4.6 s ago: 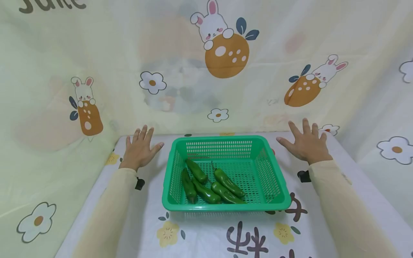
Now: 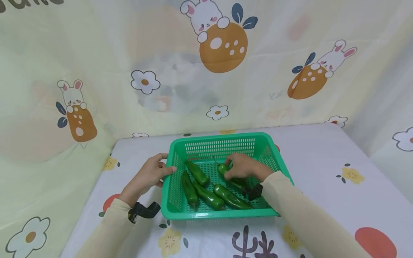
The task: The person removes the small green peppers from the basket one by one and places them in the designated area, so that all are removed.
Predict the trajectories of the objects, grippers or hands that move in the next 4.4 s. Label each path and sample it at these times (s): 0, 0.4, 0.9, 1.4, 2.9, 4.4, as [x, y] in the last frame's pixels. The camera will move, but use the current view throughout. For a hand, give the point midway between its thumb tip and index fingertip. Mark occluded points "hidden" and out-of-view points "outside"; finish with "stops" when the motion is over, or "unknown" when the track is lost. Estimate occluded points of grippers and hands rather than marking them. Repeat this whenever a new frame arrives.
green pepper: [234, 179] [236, 178] [248, 169] [284, 155] [293, 169] [289, 171]
right hand: [231, 170] [232, 168] [245, 156] [278, 142] [290, 159] [280, 138]

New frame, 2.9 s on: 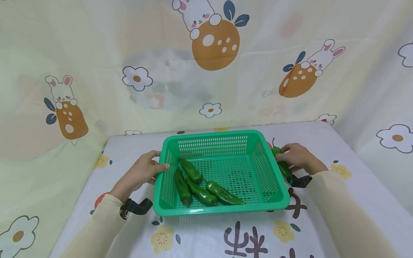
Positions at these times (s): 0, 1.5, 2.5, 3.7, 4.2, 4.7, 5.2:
green pepper: [223, 194] [223, 194] [223, 194] [226, 193] [227, 183] [234, 169] [249, 153]
right hand: [281, 155] [272, 135] [226, 181] [229, 192] [230, 182] [237, 161] [252, 147]

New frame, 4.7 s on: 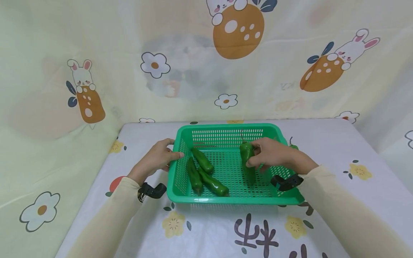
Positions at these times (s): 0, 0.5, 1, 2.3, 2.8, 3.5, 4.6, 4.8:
green pepper: [248, 162] [264, 147] [293, 146] [315, 156] [315, 158] [314, 159] [318, 158] [317, 158]
right hand: [251, 154] [268, 141] [292, 137] [316, 151] [316, 154] [316, 154] [322, 153] [321, 149]

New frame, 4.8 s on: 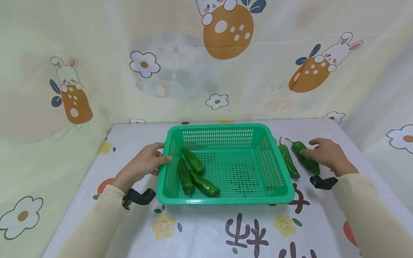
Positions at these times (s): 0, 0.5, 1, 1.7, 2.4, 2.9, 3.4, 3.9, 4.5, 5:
green pepper: [194, 161] [194, 161] [194, 161] [194, 161] [194, 161] [194, 160] [197, 161] [200, 158] [219, 146] [240, 138]
right hand: [310, 148] [287, 132] [253, 134] [220, 159] [204, 154] [199, 157] [201, 157] [203, 154] [224, 143] [244, 135]

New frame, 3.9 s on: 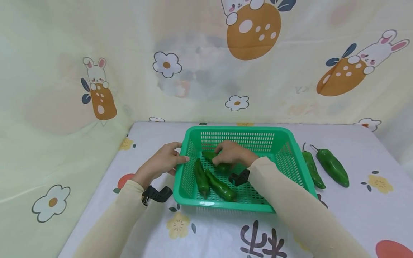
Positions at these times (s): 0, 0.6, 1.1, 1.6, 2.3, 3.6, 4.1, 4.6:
green pepper: [217, 161] [238, 150] [261, 142] [277, 138] [301, 136] [337, 138] [344, 141] [350, 147]
right hand: [220, 156] [243, 146] [264, 139] [281, 136] [304, 133] [338, 135] [346, 138] [353, 144]

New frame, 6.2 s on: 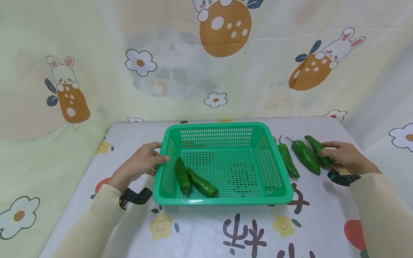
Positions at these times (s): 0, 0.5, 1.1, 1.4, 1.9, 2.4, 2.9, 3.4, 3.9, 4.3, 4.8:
right hand: [324, 149] [323, 151] [323, 152] [324, 149] [295, 130] [243, 135] [210, 156] [202, 169] [202, 176] [203, 177] [207, 172]

